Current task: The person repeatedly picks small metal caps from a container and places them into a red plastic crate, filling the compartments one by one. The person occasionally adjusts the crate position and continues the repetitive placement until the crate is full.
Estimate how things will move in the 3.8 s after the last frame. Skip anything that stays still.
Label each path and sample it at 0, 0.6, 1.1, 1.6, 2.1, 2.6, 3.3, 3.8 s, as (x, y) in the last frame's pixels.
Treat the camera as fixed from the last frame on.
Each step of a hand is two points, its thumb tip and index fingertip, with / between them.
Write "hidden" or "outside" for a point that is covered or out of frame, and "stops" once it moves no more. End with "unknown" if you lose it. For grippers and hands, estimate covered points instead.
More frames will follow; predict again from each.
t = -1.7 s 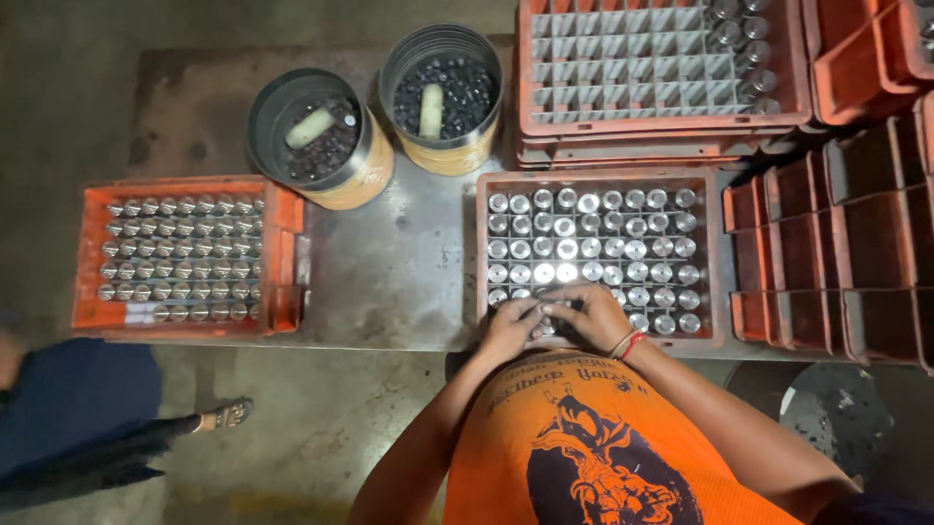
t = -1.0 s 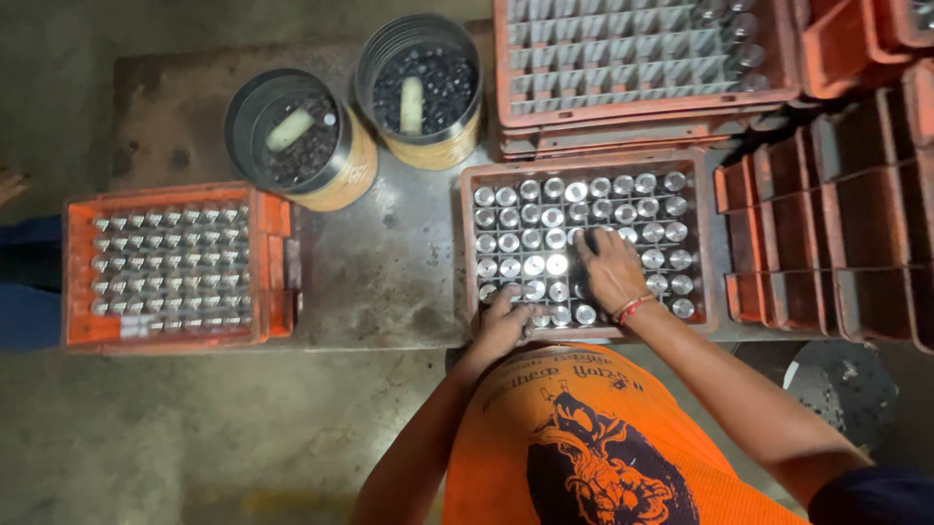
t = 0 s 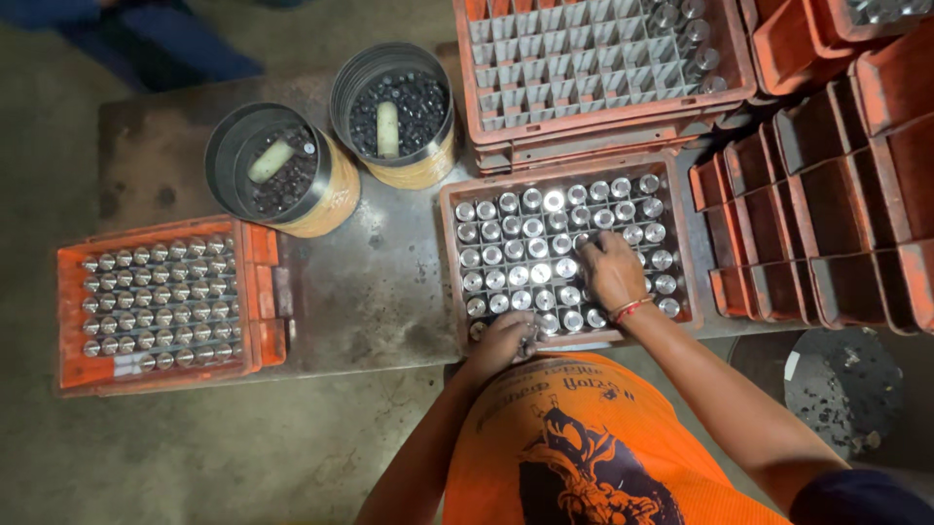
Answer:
left hand: (531, 327)/(544, 326) (539, 321)/(542, 296) (526, 347)/(538, 353) (524, 328)/(531, 342) (528, 312)/(531, 282) (350, 260)/(353, 256) (448, 302)/(455, 296) (433, 302)/(443, 300)
right hand: (587, 264)/(582, 247) (542, 341)/(531, 319) (594, 240)/(606, 239) (617, 277)/(613, 244) (542, 322)/(539, 308) (623, 251)/(633, 242) (679, 221)/(677, 227) (661, 242)/(660, 237)

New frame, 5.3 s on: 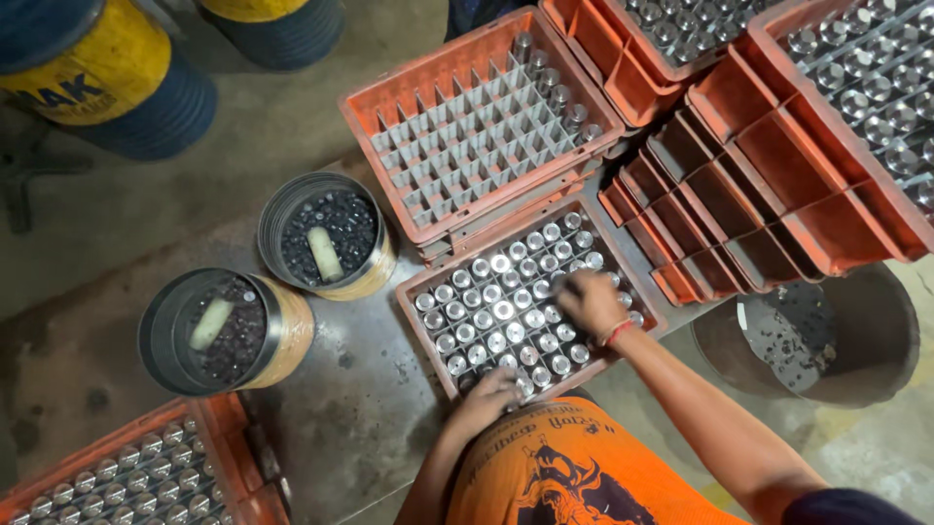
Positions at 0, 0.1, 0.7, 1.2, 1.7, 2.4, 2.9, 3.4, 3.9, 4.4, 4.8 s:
handful of small metal caps: (515, 394) (512, 397) (501, 396) hidden hidden (510, 399) (511, 405) (508, 390) (534, 388) hidden hidden
left hand: (518, 394)/(524, 379) (512, 397)/(520, 391) (501, 401)/(510, 394) (505, 389)/(514, 389) (496, 391)/(505, 388) (505, 380)/(502, 377) (513, 394)/(517, 397) (512, 377)/(511, 376) (542, 385)/(528, 372) (514, 389)/(516, 379) (505, 385)/(510, 373)
right hand: (555, 296)/(557, 286) (575, 266)/(581, 253) (580, 282)/(578, 268) (576, 267)/(568, 261) (575, 284)/(573, 270) (512, 385)/(510, 384) (575, 308)/(572, 294) (579, 320)/(566, 294) (547, 369)/(550, 379) (568, 300)/(571, 292) (578, 317)/(572, 299)

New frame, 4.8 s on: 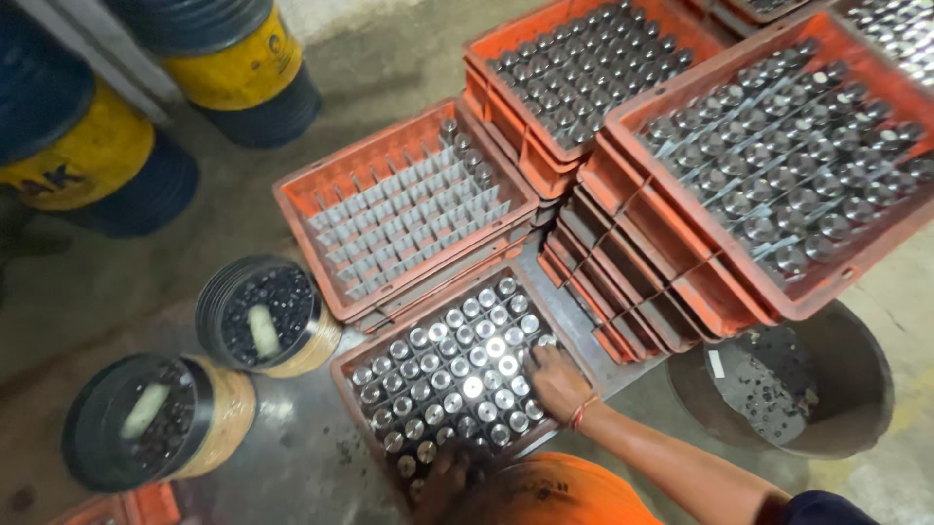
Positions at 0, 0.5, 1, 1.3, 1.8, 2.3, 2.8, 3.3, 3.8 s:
handful of small metal caps: hidden hidden hidden hidden hidden hidden (459, 468) (457, 450) (463, 433)
left hand: (468, 453)/(474, 440) (483, 430)/(459, 386) (474, 465)/(481, 444) (461, 465)/(476, 446) (475, 449)/(454, 406) (474, 469)/(479, 440) (467, 479)/(460, 456) (450, 459)/(443, 430) (465, 442)/(460, 410)
right hand: (535, 378)/(529, 359) (491, 439)/(475, 413) (543, 348)/(551, 335) (546, 363)/(550, 351) (480, 438)/(474, 425) (522, 395)/(513, 390) (574, 369)/(566, 356) (559, 396)/(551, 378) (563, 400)/(551, 377)

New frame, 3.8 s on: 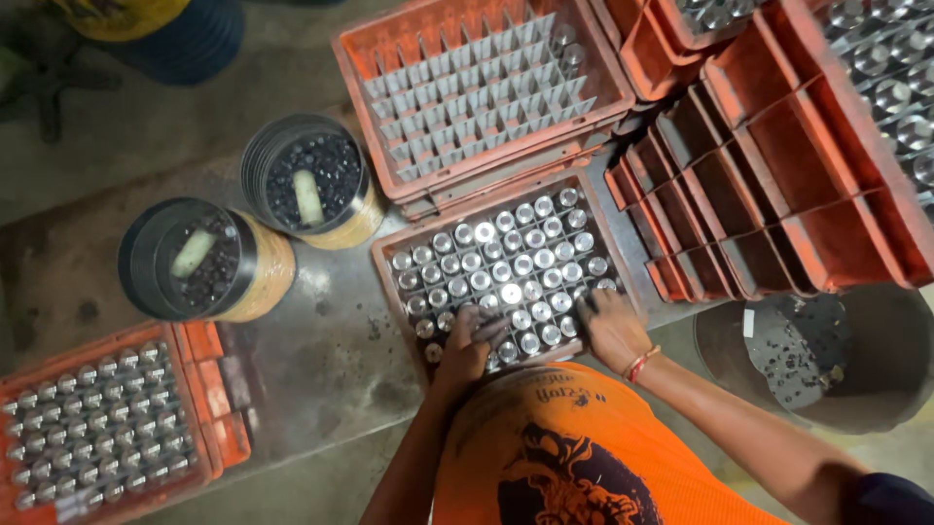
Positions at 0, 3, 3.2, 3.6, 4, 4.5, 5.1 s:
handful of small metal caps: (486, 337) hidden hidden (370, 326) (483, 374) (468, 390) (471, 374)
left hand: (486, 345)/(487, 316) (250, 236)/(258, 244) (206, 244)/(224, 246) (373, 301)/(382, 310) (484, 347)/(493, 362) (473, 362)/(485, 378) (476, 347)/(485, 361)
right hand: (591, 326)/(584, 303) (588, 291)/(602, 276) (593, 291)/(606, 275) (527, 322)/(530, 302) (487, 360)/(491, 351) (547, 299)/(548, 288) (531, 316)/(526, 296)

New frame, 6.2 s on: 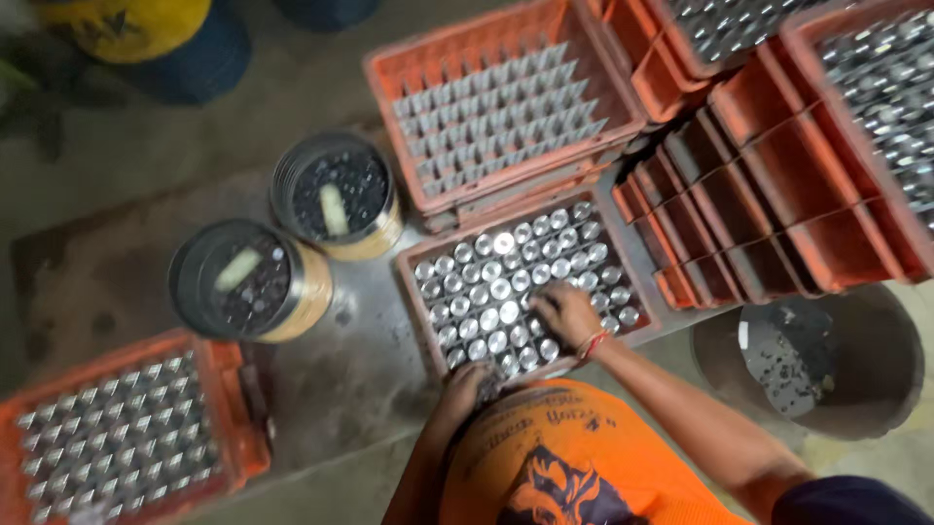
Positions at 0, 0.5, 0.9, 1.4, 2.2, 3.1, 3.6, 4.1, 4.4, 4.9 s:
handful of small metal caps: (486, 385) (485, 395) (485, 398) (503, 389) (498, 417) (493, 408) (496, 411) (496, 415) (499, 417) (504, 405)
left hand: (484, 365)/(494, 364) (487, 375)/(495, 374) (489, 378)/(495, 378) (502, 362)/(506, 366) (500, 389)/(511, 408) (497, 377)/(503, 395) (497, 378)/(506, 395) (496, 391)/(505, 401) (497, 399)/(509, 402) (503, 384)/(516, 389)
right hand: (531, 301)/(536, 297) (506, 306)/(509, 295) (525, 338)/(519, 313) (515, 373)/(510, 358) (547, 303)/(556, 290) (532, 352)/(519, 348) (524, 353)/(520, 345) (525, 301)/(521, 293) (502, 308)/(507, 306) (518, 328)/(514, 317)

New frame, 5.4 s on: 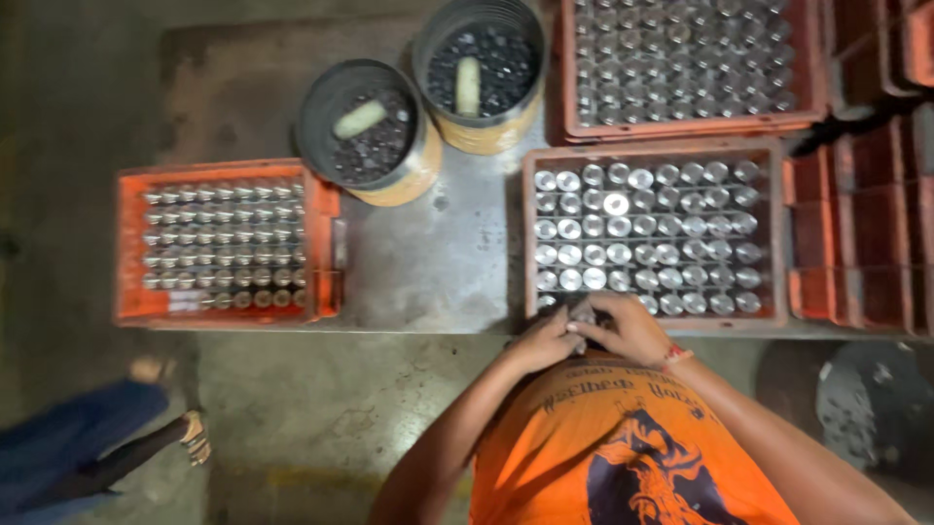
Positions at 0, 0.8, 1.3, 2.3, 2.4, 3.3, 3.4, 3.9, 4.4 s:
handful of small metal caps: (576, 330) (560, 346) (541, 341) (534, 357) (533, 356) (517, 331) (518, 330) (547, 345) (503, 348)
left hand: (581, 334)/(583, 315) (564, 335)/(569, 332) (545, 316)/(552, 334) (529, 343)/(536, 340) (529, 338)/(532, 336) (517, 311)/(516, 312) (521, 313)/(517, 313) (544, 322)/(550, 325) (500, 330)/(500, 324)
right hand: (574, 328)/(579, 317) (562, 252)/(560, 244) (571, 280)/(552, 257) (545, 277)/(541, 264) (543, 280)/(545, 270) (536, 280)/(539, 275) (538, 276)/(535, 266) (561, 315)/(556, 316) (556, 309)/(554, 301)

